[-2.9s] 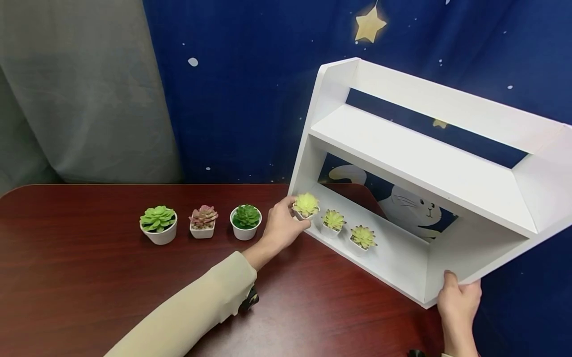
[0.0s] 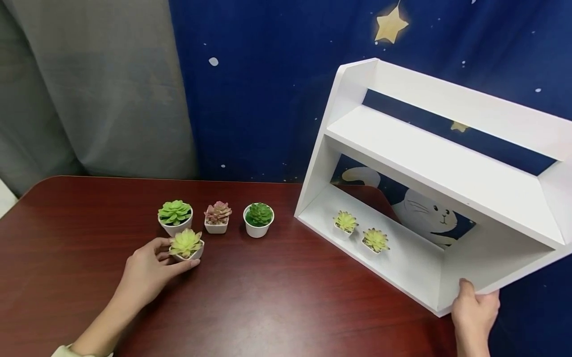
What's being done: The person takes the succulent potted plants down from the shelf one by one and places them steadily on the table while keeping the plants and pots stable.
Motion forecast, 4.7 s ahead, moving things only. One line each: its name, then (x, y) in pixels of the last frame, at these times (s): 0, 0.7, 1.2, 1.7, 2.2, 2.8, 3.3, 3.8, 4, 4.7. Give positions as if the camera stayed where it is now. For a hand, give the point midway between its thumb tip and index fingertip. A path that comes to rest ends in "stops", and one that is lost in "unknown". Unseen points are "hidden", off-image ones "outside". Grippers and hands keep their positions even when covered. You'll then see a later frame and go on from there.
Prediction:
light green succulent in white pot: (187, 246) (173, 250) (173, 248) stops
left hand: (180, 254) (172, 250) (171, 249) (161, 236) (206, 222) (271, 226) (308, 224) (323, 224) (328, 225) (335, 223)

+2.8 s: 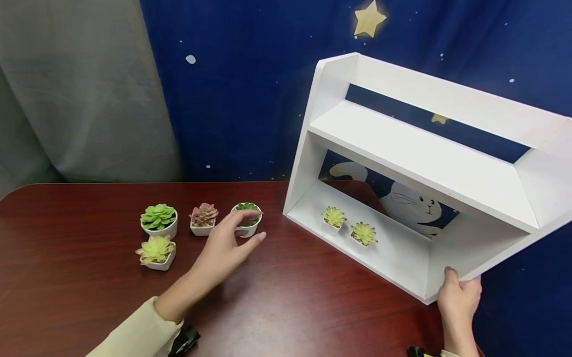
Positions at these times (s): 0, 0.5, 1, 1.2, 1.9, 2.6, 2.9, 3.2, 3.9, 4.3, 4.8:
light green succulent in white pot: (333, 218) (333, 218) (333, 218) (333, 218) (333, 219) (334, 218) (334, 219) (327, 222) (317, 224) (306, 232) (271, 234)
left hand: (258, 225) (295, 221) (311, 220) (317, 221) (324, 219) (330, 218) (329, 220) (324, 222) (316, 224) (307, 234) (272, 236)

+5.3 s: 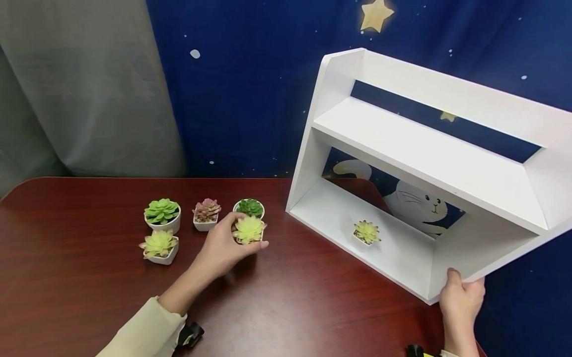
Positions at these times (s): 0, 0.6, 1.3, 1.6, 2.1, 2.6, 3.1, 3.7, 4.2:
light green succulent in white pot: (249, 231) (220, 236) (212, 242) (210, 243) stops
left hand: (250, 230) (222, 233) (212, 242) (210, 243) (211, 239) (209, 232) (241, 225) (292, 229) (328, 234)

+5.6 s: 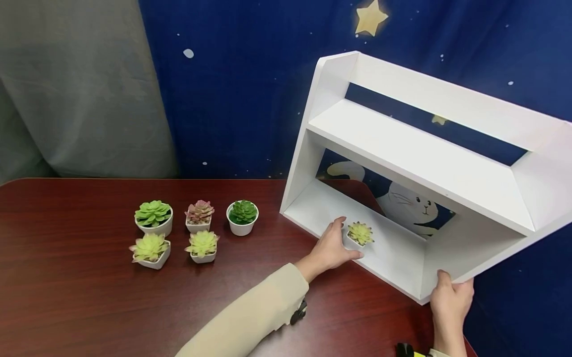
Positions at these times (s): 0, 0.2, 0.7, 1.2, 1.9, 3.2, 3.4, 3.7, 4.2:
light green succulent in white pot: (359, 235) (359, 235) (359, 236) (361, 236) (357, 236) (311, 228) (303, 230) (289, 234) (275, 243)
left hand: (348, 235) (352, 235) (354, 235) (356, 238) (355, 238) (309, 230) (300, 233) (287, 238) (271, 247)

